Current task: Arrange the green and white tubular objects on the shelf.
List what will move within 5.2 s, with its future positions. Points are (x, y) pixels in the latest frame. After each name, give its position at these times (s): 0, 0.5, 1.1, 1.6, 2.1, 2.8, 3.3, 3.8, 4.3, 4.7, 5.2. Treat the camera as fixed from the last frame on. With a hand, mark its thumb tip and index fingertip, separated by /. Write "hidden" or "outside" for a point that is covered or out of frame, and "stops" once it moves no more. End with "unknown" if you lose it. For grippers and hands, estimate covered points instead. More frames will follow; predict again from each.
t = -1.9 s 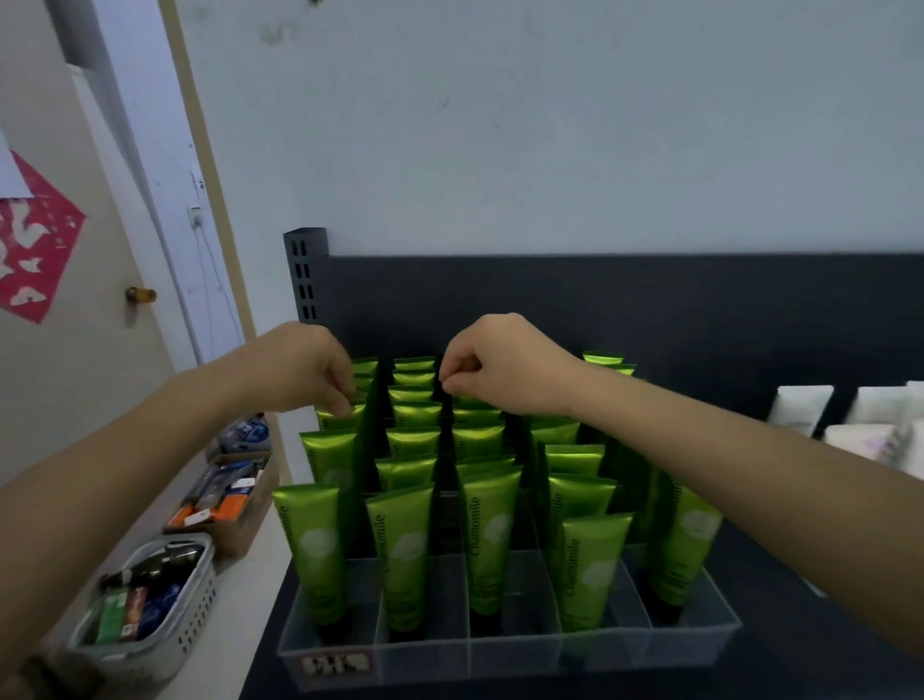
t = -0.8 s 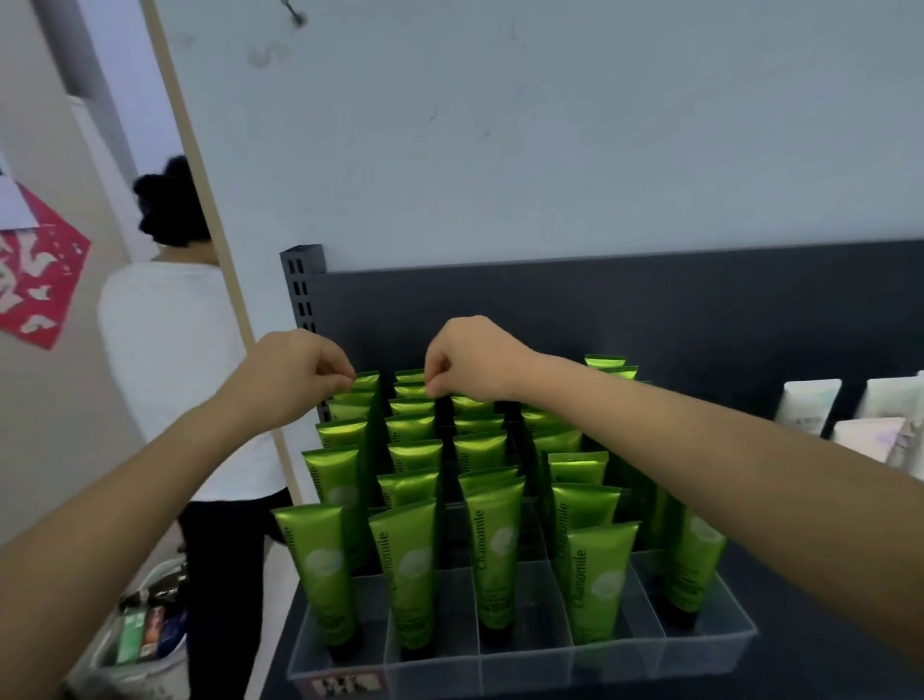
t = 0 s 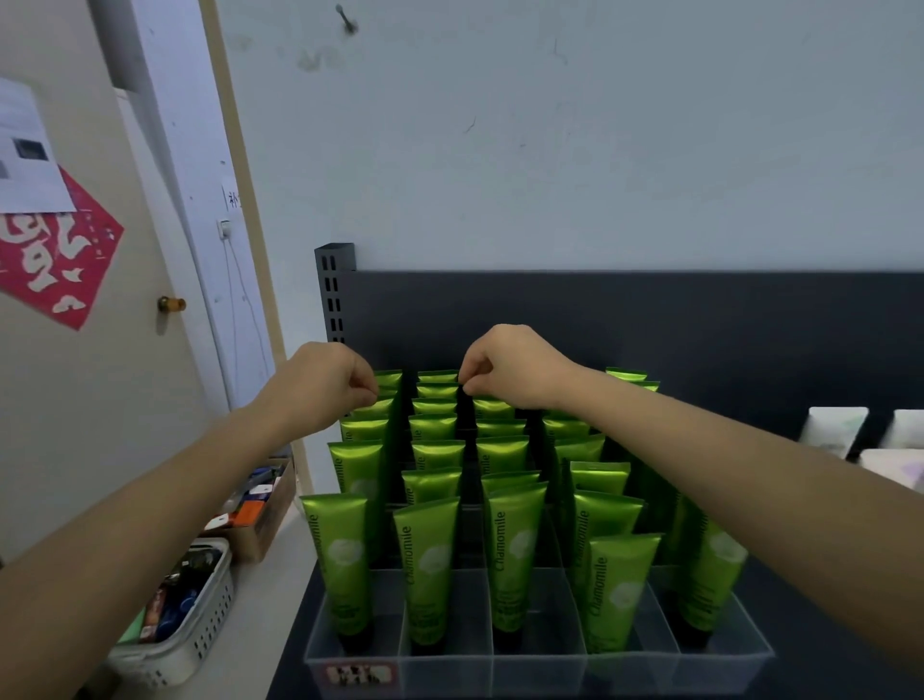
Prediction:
left hand: (377, 391)/(381, 390) (375, 393)/(379, 385) (364, 361)/(366, 360) (400, 369)/(408, 366) (456, 529)/(448, 495) (444, 507)/(444, 481) (515, 523)/(504, 476) (554, 518)/(535, 487) (609, 476)/(597, 451) (799, 446)/(766, 428) outside
right hand: (462, 380)/(457, 379) (492, 399)/(487, 393) (500, 384)/(493, 378) (494, 379)/(493, 377) (510, 504)/(516, 497) (533, 455)/(546, 469) (616, 552)/(608, 542) (650, 468)/(642, 468) (663, 450)/(650, 448) (808, 451)/(789, 445) outside

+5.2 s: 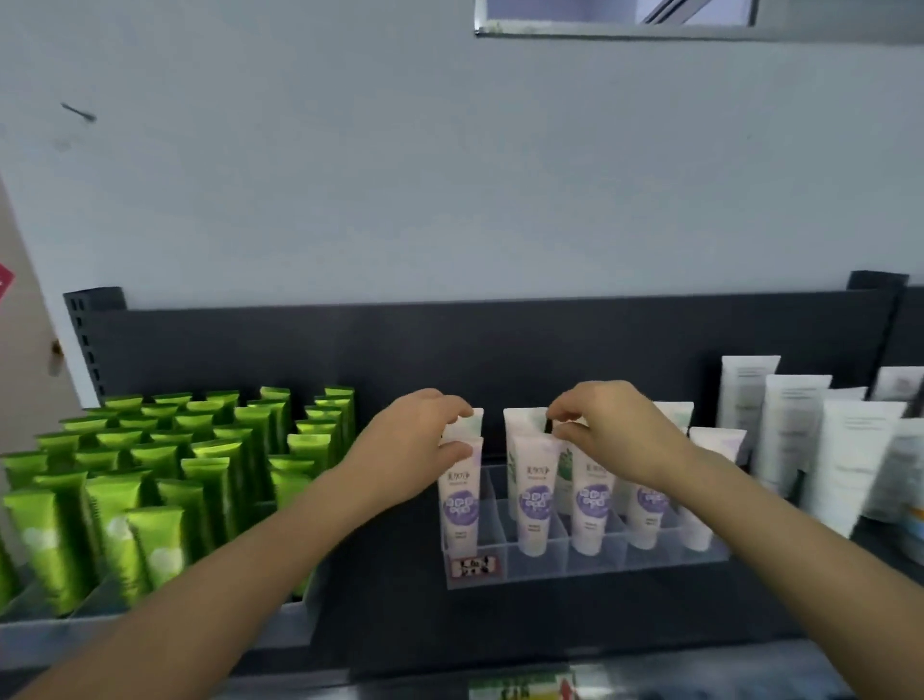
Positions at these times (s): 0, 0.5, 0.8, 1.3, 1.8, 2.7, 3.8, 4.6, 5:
white tube with green leaf print: hidden hidden hidden (570, 460) (576, 444) stops
left hand: (475, 442)/(478, 403) (494, 444)/(489, 424) (504, 419)/(497, 408) (524, 390)/(521, 376) (581, 407)/(580, 406) (588, 415)/(586, 412) (585, 410)/(581, 406) (569, 410)/(563, 396) (541, 427)/(536, 409)
right hand: (553, 422)/(544, 416) (542, 440)/(528, 433) (542, 421)/(533, 413) (578, 393)/(565, 377) (628, 419)/(624, 417) (622, 410)/(619, 410) (641, 392)/(635, 388) (676, 409)/(667, 405) (630, 410)/(617, 392)

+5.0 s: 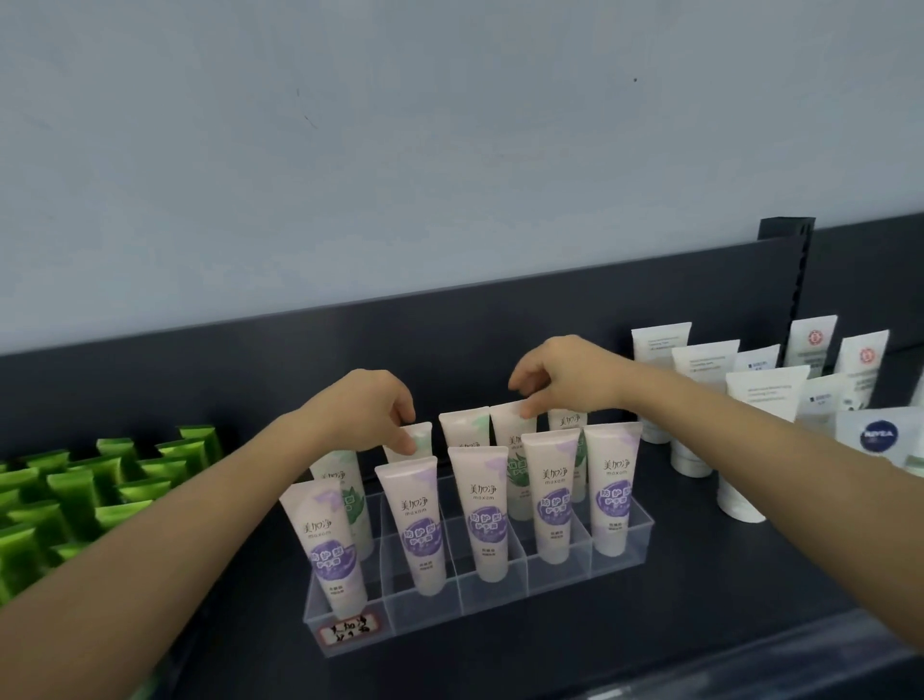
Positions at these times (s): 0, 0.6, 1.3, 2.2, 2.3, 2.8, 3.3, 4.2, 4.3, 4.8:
white tube with purple label: (485, 515) (485, 515) (485, 515) (486, 514) (485, 513) (469, 513) stops
white tube with green leaf print: (466, 446) (466, 446) (454, 459) (432, 474) stops
left hand: (417, 445)/(416, 421) (404, 454)/(404, 433) (386, 434)/(385, 428) (428, 462)/(410, 456) (417, 488)/(408, 474) (404, 484)/(400, 471) (455, 466)/(448, 439) (483, 464)/(475, 453) (481, 465)/(474, 448) (478, 463)/(466, 433)
right hand: (518, 409)/(507, 387) (503, 406)/(495, 388) (452, 415)/(451, 415) (451, 453)/(455, 441) (463, 476)/(463, 460) (454, 467)/(454, 463) (524, 444)/(512, 419) (549, 443)/(534, 407) (577, 439)/(559, 402) (606, 450)/(596, 441)

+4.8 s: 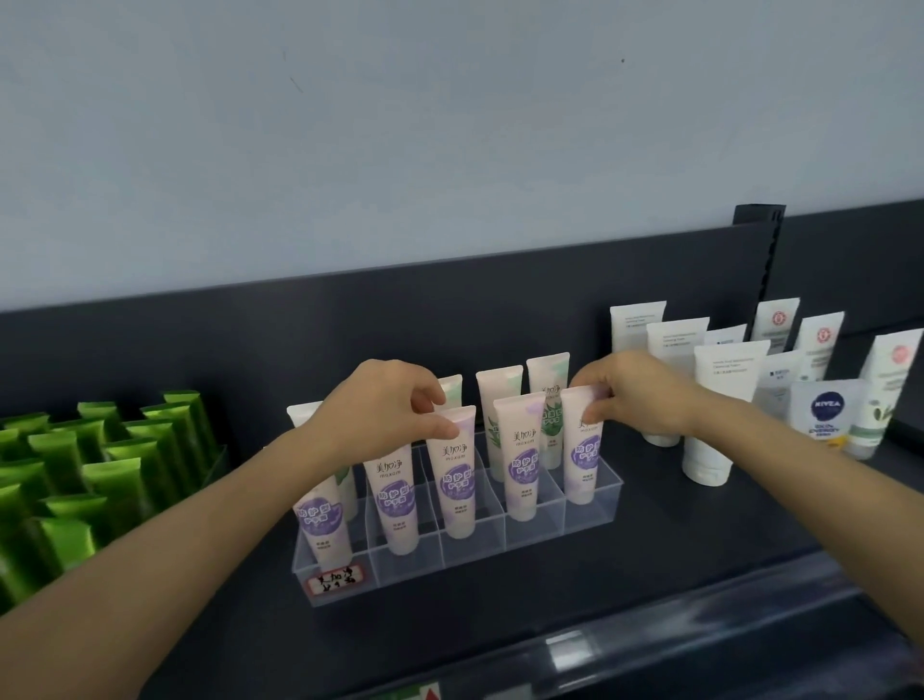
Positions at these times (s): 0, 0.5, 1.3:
left hand: (462, 424)/(451, 398) (432, 418)/(421, 390) (305, 468)/(308, 458)
right hand: (583, 416)/(573, 407) (527, 393)/(510, 347) (378, 425)/(364, 395)

